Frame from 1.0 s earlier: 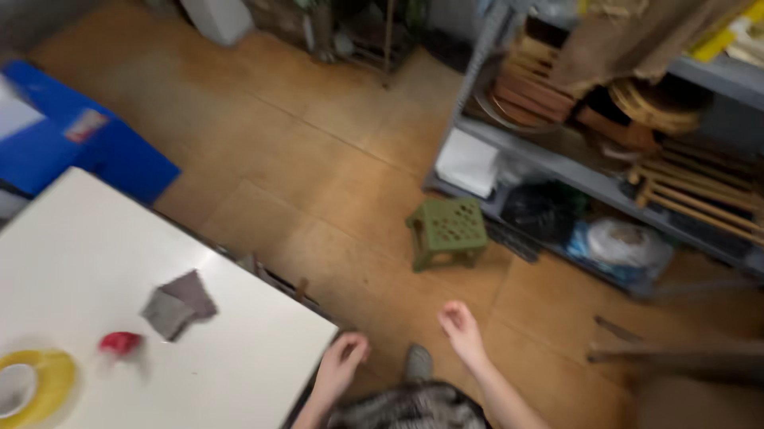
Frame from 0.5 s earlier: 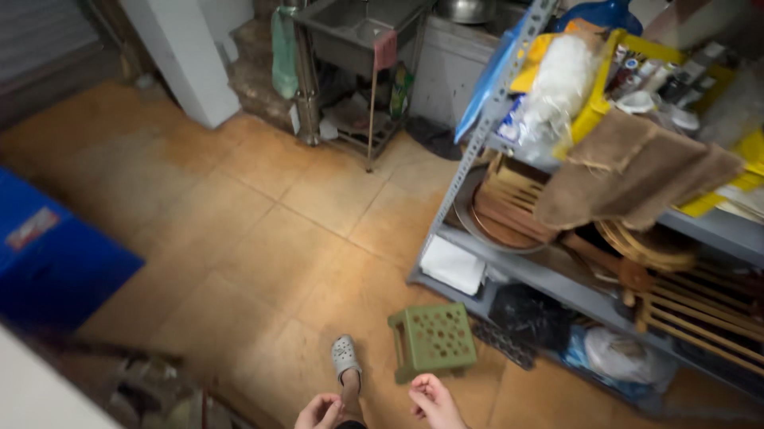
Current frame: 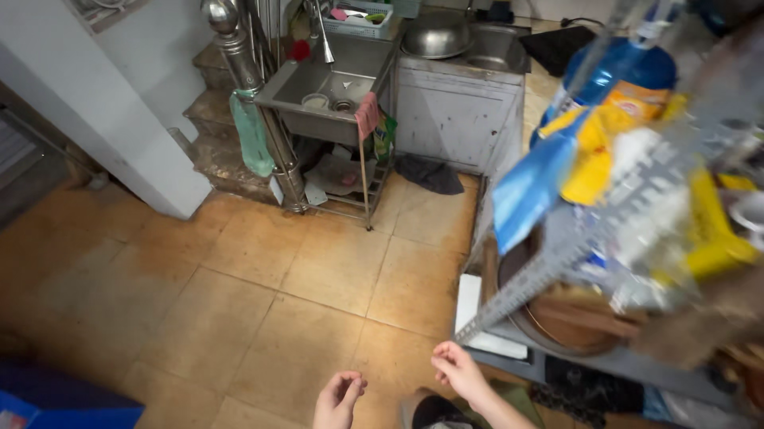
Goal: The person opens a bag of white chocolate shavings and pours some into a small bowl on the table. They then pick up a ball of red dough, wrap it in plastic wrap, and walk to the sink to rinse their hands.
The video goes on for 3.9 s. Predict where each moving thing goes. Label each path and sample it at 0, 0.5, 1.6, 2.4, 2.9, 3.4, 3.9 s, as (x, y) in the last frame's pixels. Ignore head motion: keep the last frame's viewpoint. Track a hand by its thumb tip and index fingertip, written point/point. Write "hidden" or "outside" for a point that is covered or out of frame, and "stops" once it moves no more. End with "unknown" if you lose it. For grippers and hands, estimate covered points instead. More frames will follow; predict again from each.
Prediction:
left hand: (363, 370)/(365, 366) (347, 254)/(352, 259) (346, 135)/(346, 140) (322, 132)/(335, 134) (331, 128)/(335, 131) (323, 129)/(330, 139) (352, 145)/(348, 156)
right hand: (434, 356)/(435, 354) (411, 208)/(409, 217) (323, 25)/(317, 41) (338, 124)/(337, 128) (336, 125)/(348, 125) (323, 31)/(316, 57) (340, 45)/(337, 45)

